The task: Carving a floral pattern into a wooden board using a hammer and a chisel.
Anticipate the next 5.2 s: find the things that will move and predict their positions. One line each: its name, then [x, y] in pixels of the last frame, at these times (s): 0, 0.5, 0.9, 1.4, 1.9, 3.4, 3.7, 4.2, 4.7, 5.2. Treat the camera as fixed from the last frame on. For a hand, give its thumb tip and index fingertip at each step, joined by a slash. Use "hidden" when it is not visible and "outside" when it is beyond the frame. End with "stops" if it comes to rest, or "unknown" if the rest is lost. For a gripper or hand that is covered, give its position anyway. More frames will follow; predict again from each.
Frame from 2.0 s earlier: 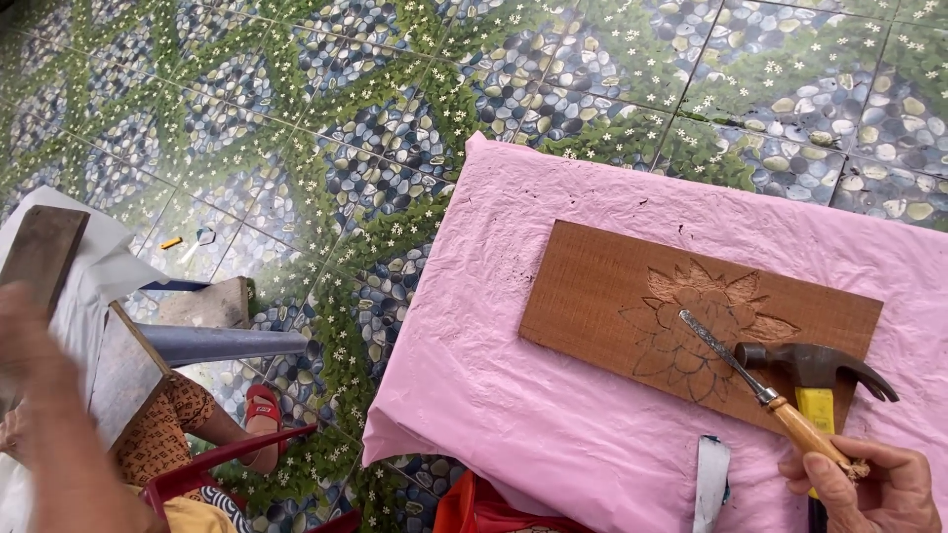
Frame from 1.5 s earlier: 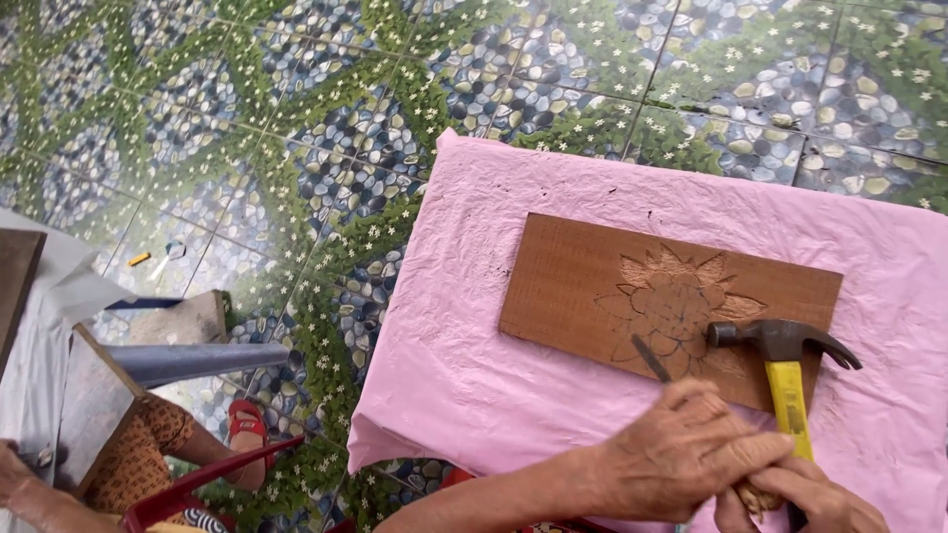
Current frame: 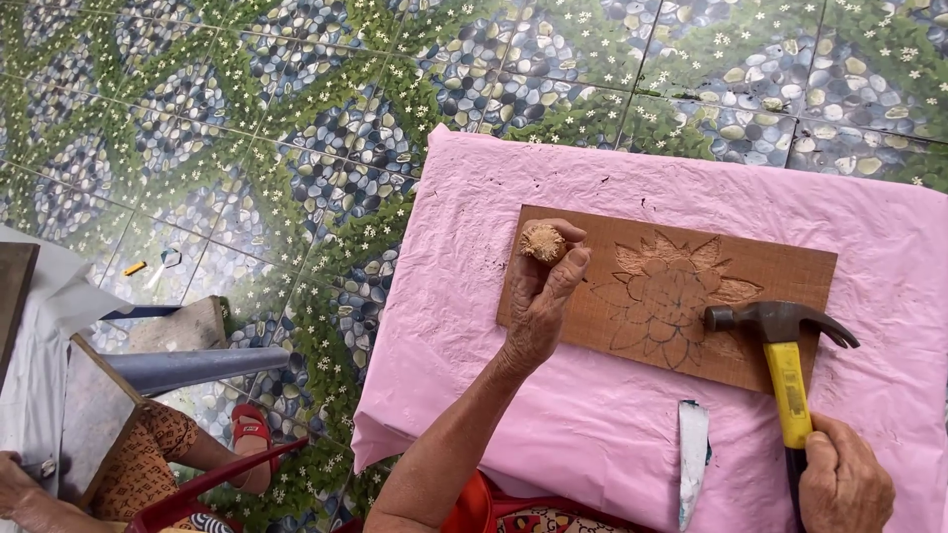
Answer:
wood-handled chisel: [551, 252] [538, 264] [553, 264] [596, 248] [618, 240] [626, 240] [625, 240] [626, 244] stops
claw hammer with yellow and black handle: [789, 395] [790, 394] [788, 393] [786, 400] [761, 399] [757, 393] stops
left hand: [580, 250]/[579, 237] [567, 261]/[565, 253] [582, 261]/[580, 250] [629, 246]/[625, 237] [644, 242]/[645, 216] [657, 241]/[653, 216] [656, 242]/[652, 218] [656, 247]/[653, 224] stops
right hand: [823, 438]/[810, 413] [854, 433]/[822, 448] [771, 443]/[810, 424] [764, 438]/[768, 445] [739, 437]/[743, 444] [736, 438]/[739, 435] [739, 436]/[737, 432] [741, 435]/[734, 423] [764, 443]/[738, 423] [781, 426]/[739, 420]

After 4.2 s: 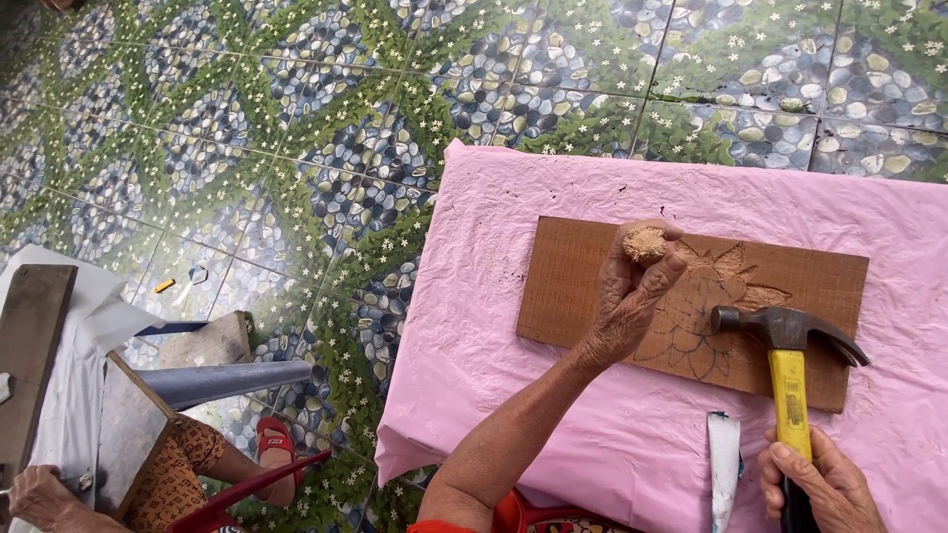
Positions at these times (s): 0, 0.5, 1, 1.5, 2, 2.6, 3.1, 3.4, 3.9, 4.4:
wood-handled chisel: [647, 256] [650, 260] [650, 259] [656, 247] [654, 246] [651, 239] [661, 239] [657, 238] [651, 241] [663, 242]
left hand: [678, 259]/[674, 236] [681, 263]/[676, 241] [682, 263]/[677, 243] [689, 249]/[681, 228] [687, 248]/[680, 228] [683, 239]/[678, 219] [690, 244]/[684, 224] [687, 243]/[681, 229] [681, 245]/[676, 234] [704, 244]/[694, 243]
right hand: [774, 449]/[766, 436] [801, 457]/[771, 436] [817, 439]/[772, 433] [807, 456]/[765, 429] [802, 455]/[762, 428] [801, 454]/[760, 427] stops

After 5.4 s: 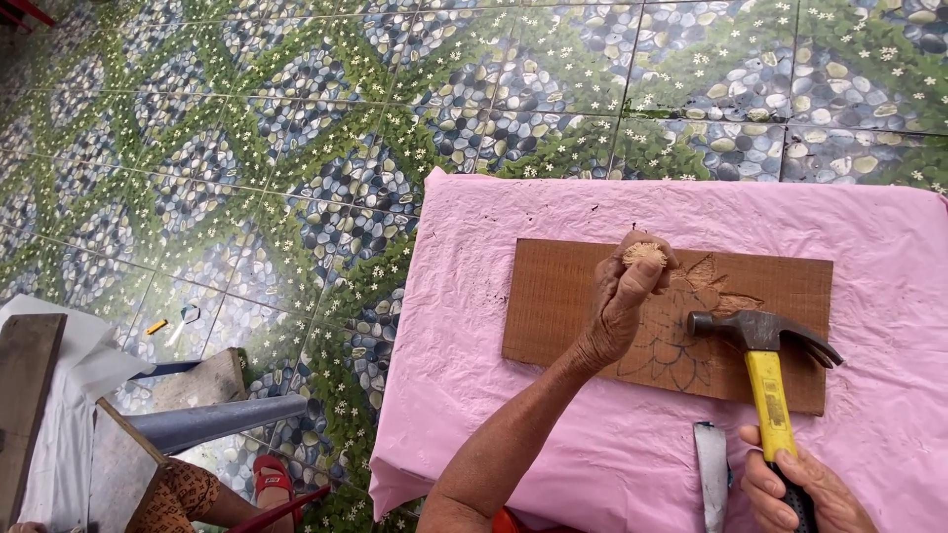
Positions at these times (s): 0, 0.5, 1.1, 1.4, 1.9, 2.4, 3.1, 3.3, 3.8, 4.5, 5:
wood-handled chisel: [646, 264] [641, 258] [637, 262] [631, 264] [635, 265] [662, 263] [585, 325] [583, 339] [588, 343] [559, 298] [611, 258]
claw hammer with yellow and black handle: [770, 406] [767, 408] [767, 408] [767, 408] [766, 407] [766, 405] [792, 409] [823, 442] [764, 446] [818, 435] [833, 427]
left hand: [654, 257]/[671, 265] [654, 249]/[666, 262] [636, 259]/[659, 250] [634, 255]/[654, 251] [612, 256]/[656, 245] [666, 271]/[685, 244] [633, 340]/[617, 310] [633, 349]/[612, 326] [654, 353]/[618, 339] [607, 293]/[594, 284] [621, 246]/[625, 235]
right hand: [781, 456]/[739, 432] [767, 456]/[733, 435] [769, 458]/[732, 436] [767, 456]/[732, 436] [767, 456]/[731, 435] [766, 457]/[732, 435] [766, 458]/[755, 429] [786, 477]/[790, 445] [751, 481]/[773, 444] [790, 470]/[790, 437] [819, 463]/[788, 430]

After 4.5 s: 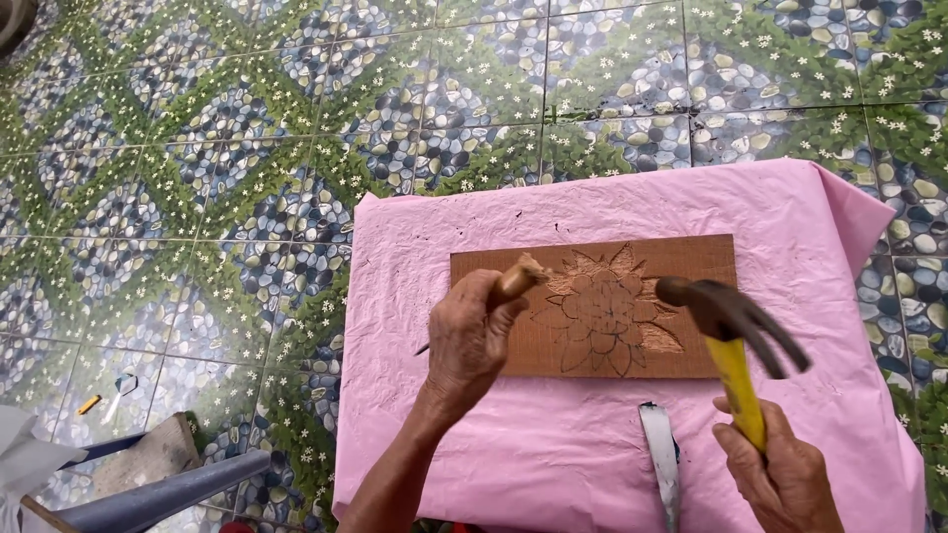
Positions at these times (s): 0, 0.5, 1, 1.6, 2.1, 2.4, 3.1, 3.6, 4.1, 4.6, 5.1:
wood-handled chisel: [481, 306] [525, 260] [516, 249] [518, 247] [532, 246] [535, 246] [546, 242] [552, 245] [552, 244] [554, 239] [556, 249]
claw hammer with yellow and black handle: [739, 392] [750, 383] [740, 380] [741, 379] [741, 380] [740, 379] [731, 283] [699, 244] [721, 233] [677, 251] [690, 244]
left hand: [525, 295]/[513, 287] [532, 247]/[534, 236] [508, 221]/[510, 217] [520, 214]/[518, 222] [549, 218]/[546, 224] [555, 217]/[545, 228] [573, 228]/[566, 242] [583, 232]/[566, 261] [582, 230]/[559, 258] [583, 232]/[564, 259] [587, 236]/[563, 270]
right hand: [721, 431]/[717, 399] [744, 419]/[715, 393] [728, 414]/[706, 388] [726, 415]/[705, 389] [725, 415]/[706, 390] [723, 417]/[706, 388] [732, 333]/[700, 307] [713, 294]/[679, 270] [724, 282]/[704, 255] [694, 310]/[683, 254] [700, 296]/[696, 246]

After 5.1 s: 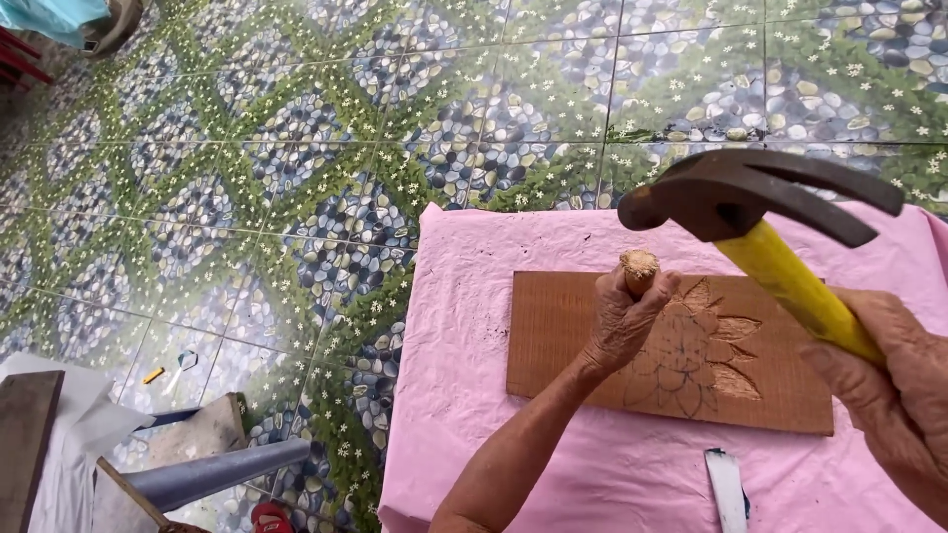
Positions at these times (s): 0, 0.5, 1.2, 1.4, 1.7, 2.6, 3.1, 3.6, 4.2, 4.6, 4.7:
wood-handled chisel: [638, 281] [641, 283] [634, 283] [632, 283] [629, 272] [637, 294] [637, 293] [639, 298] [631, 289] [618, 289] [620, 290]
claw hammer with yellow and black handle: [800, 295] [771, 313] [708, 363] [637, 510] [774, 406] [784, 332] [808, 345] [865, 374] [816, 446] [869, 425] [860, 419]
left hand: [674, 272]/[643, 304] [680, 278]/[656, 300] [679, 289]/[651, 309] [673, 271]/[661, 287] [662, 345]/[686, 296] [675, 280]/[648, 314] [677, 288]/[674, 288] [677, 288]/[659, 304] [671, 279]/[659, 290] [657, 267]/[647, 289] [658, 269]/[648, 289]
right hand: [809, 352]/[805, 296] [794, 361]/[794, 314] [749, 451]/[698, 398] outside/[701, 484] [814, 488]/[806, 403] [812, 395]/[807, 331] [826, 400]/[822, 345] [870, 428]/[829, 414] [846, 506]/[794, 483] [894, 492]/[831, 464] [887, 482]/[827, 462]

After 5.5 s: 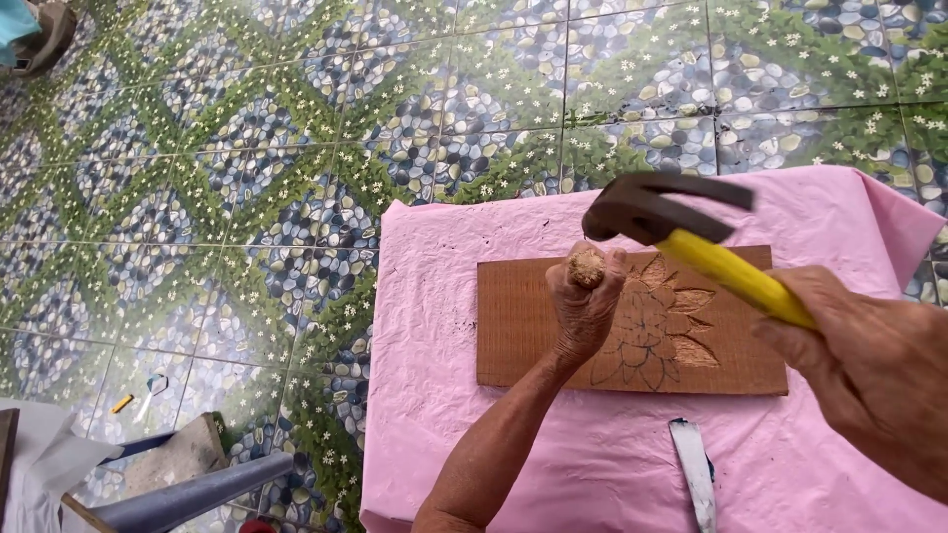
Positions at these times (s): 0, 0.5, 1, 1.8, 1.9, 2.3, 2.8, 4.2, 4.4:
wood-handled chisel: [587, 275] [570, 279] [544, 270] [555, 268] [568, 268] [571, 282] [574, 283] [557, 281] [568, 288]
claw hammer with yellow and black handle: [738, 281] [738, 300] [791, 371] [792, 372] [799, 358] [838, 302] [810, 285] [759, 317] [779, 293]
left hand: [618, 251]/[603, 279] [599, 256]/[592, 279] [577, 244]/[575, 262] [588, 242]/[587, 265] [600, 243]/[596, 265] [604, 251]/[595, 283] [606, 254]/[602, 281] [585, 253]/[583, 266] [599, 255]/[595, 275]
right hand: [768, 329]/[761, 294] [765, 354]/[764, 337] [791, 411]/[772, 413] [793, 411]/[773, 411] [797, 399]/[776, 394] [814, 349]/[792, 316] [790, 345]/[789, 312] [777, 378]/[794, 390] [781, 358]/[784, 322]

